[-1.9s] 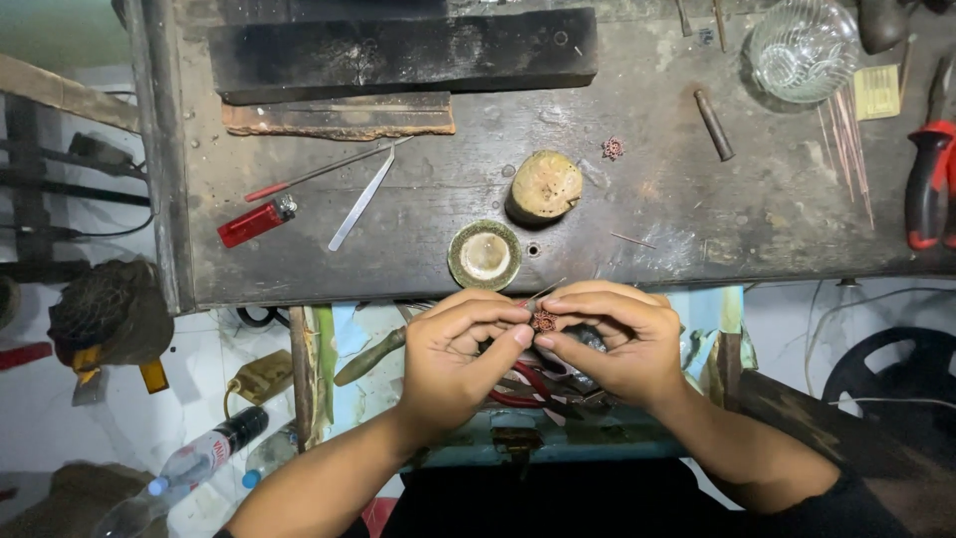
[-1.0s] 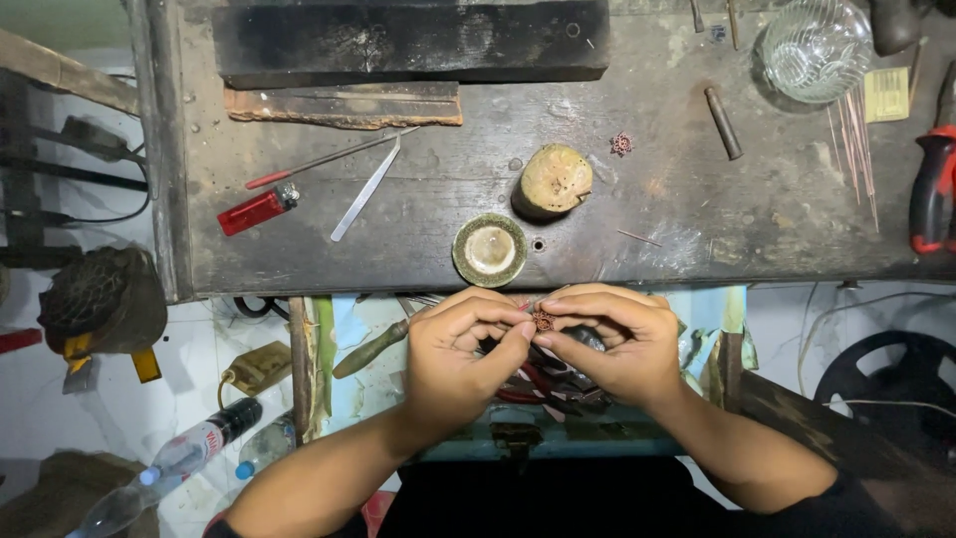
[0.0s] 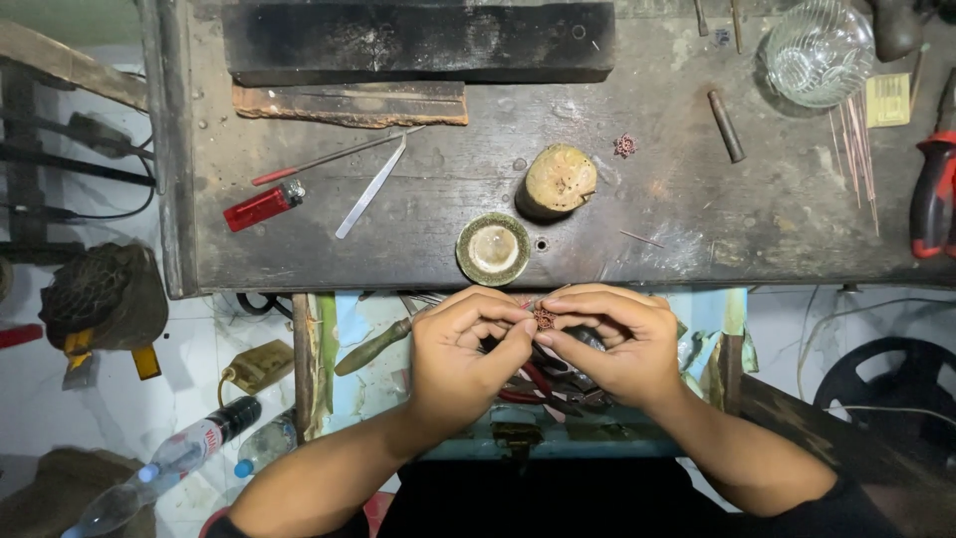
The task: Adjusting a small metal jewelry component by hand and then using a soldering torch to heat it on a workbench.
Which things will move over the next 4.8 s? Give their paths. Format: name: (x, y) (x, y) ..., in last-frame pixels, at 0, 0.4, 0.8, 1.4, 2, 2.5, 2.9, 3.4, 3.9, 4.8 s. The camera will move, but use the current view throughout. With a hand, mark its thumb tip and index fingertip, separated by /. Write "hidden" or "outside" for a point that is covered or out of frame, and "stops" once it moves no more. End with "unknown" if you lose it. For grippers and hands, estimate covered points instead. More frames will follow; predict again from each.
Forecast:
small copper filigree flower ornament: (542, 318) (544, 315) (553, 305) (569, 267) (564, 268) (562, 268) (563, 269) stops
thin needle pick with short red handle: (529, 302) (517, 295) (450, 232) (473, 250) (476, 247) (474, 245) (476, 247) (476, 258) (475, 245) (502, 285)
left hand: (534, 322)/(532, 317) (514, 313)/(522, 305) (430, 256)/(433, 220) (458, 252)/(463, 250) (459, 246)/(463, 253) (459, 242)/(461, 252) (463, 242)/(465, 255) (466, 248)/(469, 261) (462, 240)/(461, 252) (494, 273)/(496, 287)
right hand: (543, 333)/(552, 305) (541, 332)/(550, 302) (549, 322)/(561, 291) (564, 288)/(578, 253) (560, 289)/(574, 254) (561, 288)/(575, 253) (560, 289)/(574, 254) (557, 291)/(574, 254) (555, 293)/(571, 256) (554, 296)/(569, 260)

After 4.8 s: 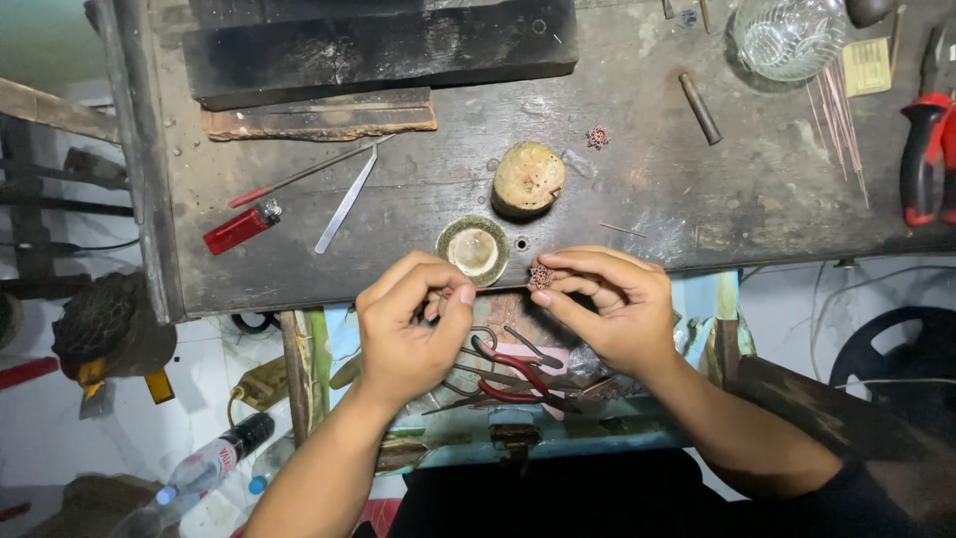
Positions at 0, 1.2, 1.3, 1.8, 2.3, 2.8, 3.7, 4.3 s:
thin needle pick with short red handle: (475, 291) (483, 295) (483, 295) (484, 294) (483, 295) (484, 296) (456, 282) (448, 255)
left hand: (466, 280)/(469, 293) (477, 288)/(475, 304) (478, 288)/(476, 304) (478, 288)/(476, 304) (478, 286)/(476, 302) (477, 288)/(475, 304) (446, 273)/(449, 286) (436, 252)/(439, 261)

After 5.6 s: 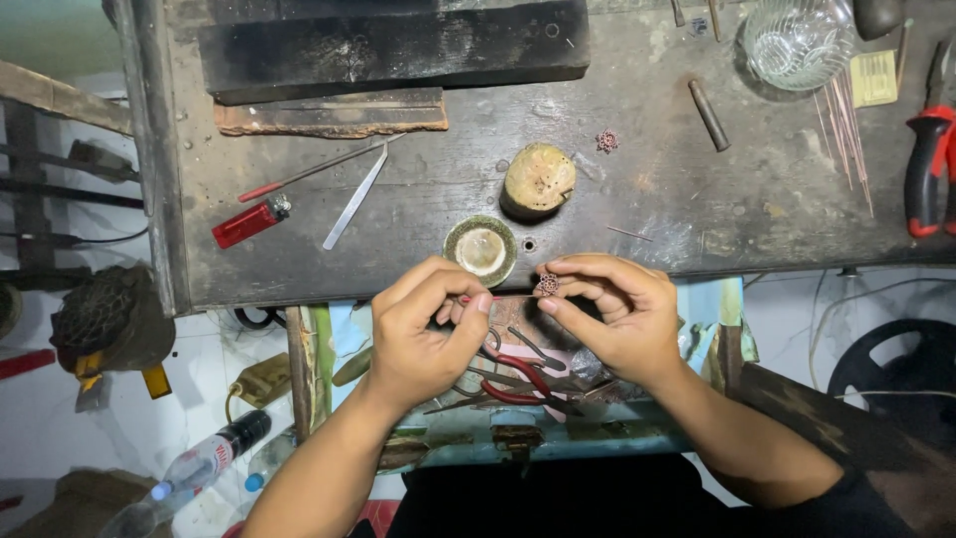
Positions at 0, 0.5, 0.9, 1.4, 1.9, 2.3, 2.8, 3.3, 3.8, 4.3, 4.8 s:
thin needle pick with short red handle: (491, 296) (495, 297) (494, 297) (493, 297) (473, 288) (457, 252) (462, 255) (461, 251) (464, 257) (490, 293) (491, 293)
left hand: (483, 290)/(484, 303) (485, 290)/(485, 306) (485, 288)/(485, 304) (485, 288)/(485, 304) (463, 278)/(466, 291) (444, 250)/(447, 260) (449, 252)/(451, 262) (448, 250)/(450, 260) (450, 252)/(453, 262) (477, 286)/(480, 299) (478, 286)/(481, 302)

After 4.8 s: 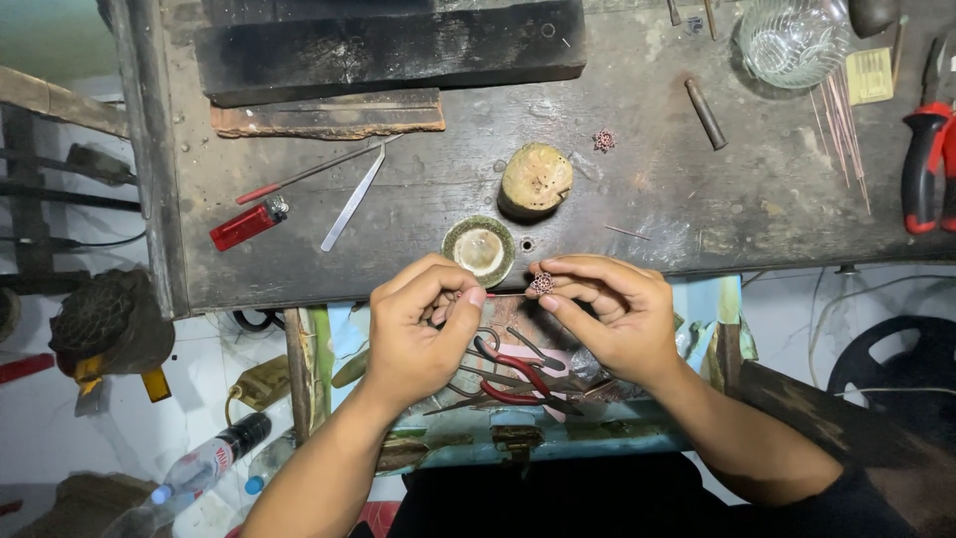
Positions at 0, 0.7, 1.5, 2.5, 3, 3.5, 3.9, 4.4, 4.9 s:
thin needle pick with short red handle: (488, 293) (490, 293) (450, 253) (476, 286) (489, 295) (491, 295) (480, 291) (457, 252) (462, 255)
left hand: (476, 286)/(479, 301) (477, 286)/(478, 301) (434, 251)/(435, 261) (466, 278)/(469, 291) (480, 289)/(480, 302) (481, 290)/(479, 303) (471, 283)/(471, 296) (443, 251)/(446, 258) (449, 252)/(451, 262)

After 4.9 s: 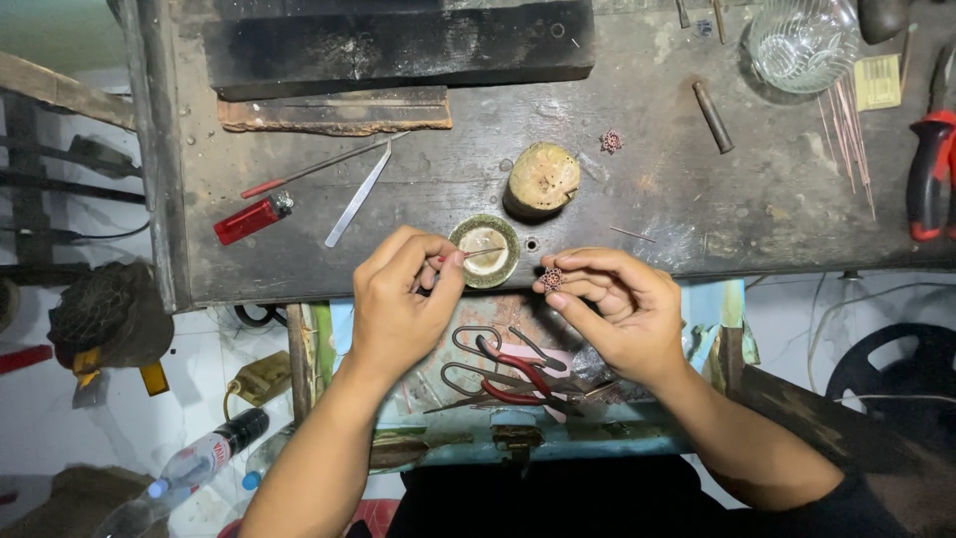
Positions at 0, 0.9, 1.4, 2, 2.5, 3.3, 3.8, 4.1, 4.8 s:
thin needle pick with short red handle: (468, 254) (496, 296) (497, 296) (494, 297) (458, 253) (464, 253) (465, 249) (467, 251) (494, 296)
left hand: (455, 251)/(457, 261) (486, 289)/(486, 302) (486, 289)/(486, 302) (483, 290)/(484, 302) (447, 251)/(447, 258) (452, 251)/(452, 261) (452, 248)/(454, 255) (452, 249)/(453, 259) (481, 287)/(481, 297)

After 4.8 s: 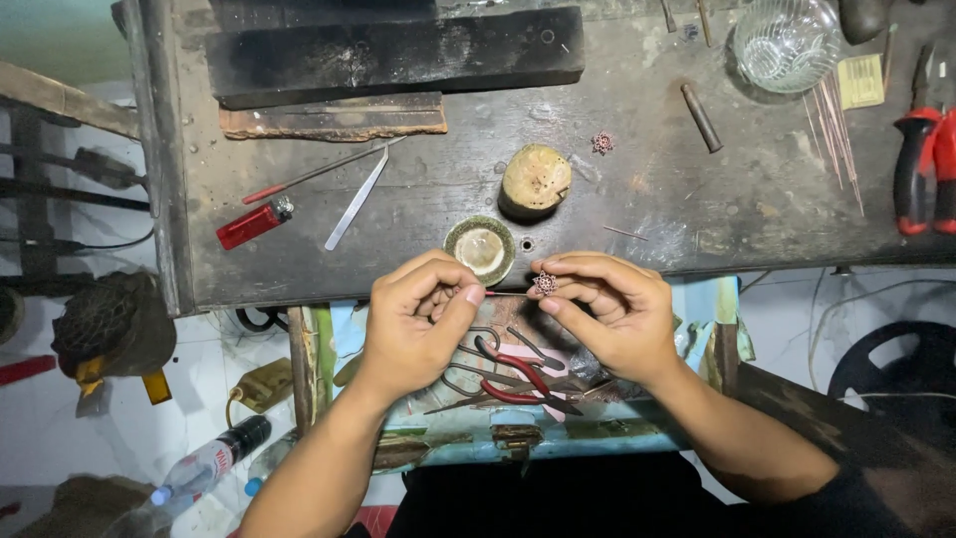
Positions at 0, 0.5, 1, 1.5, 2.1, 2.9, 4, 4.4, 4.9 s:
thin needle pick with short red handle: (490, 293) (490, 291) (491, 292) (491, 291) (451, 264) (460, 248) stops
left hand: (477, 284)/(478, 294) (478, 283)/(479, 293) (478, 283)/(481, 293) (478, 282)/(481, 295) (438, 255)/(441, 263) (446, 247)/(446, 254) stops

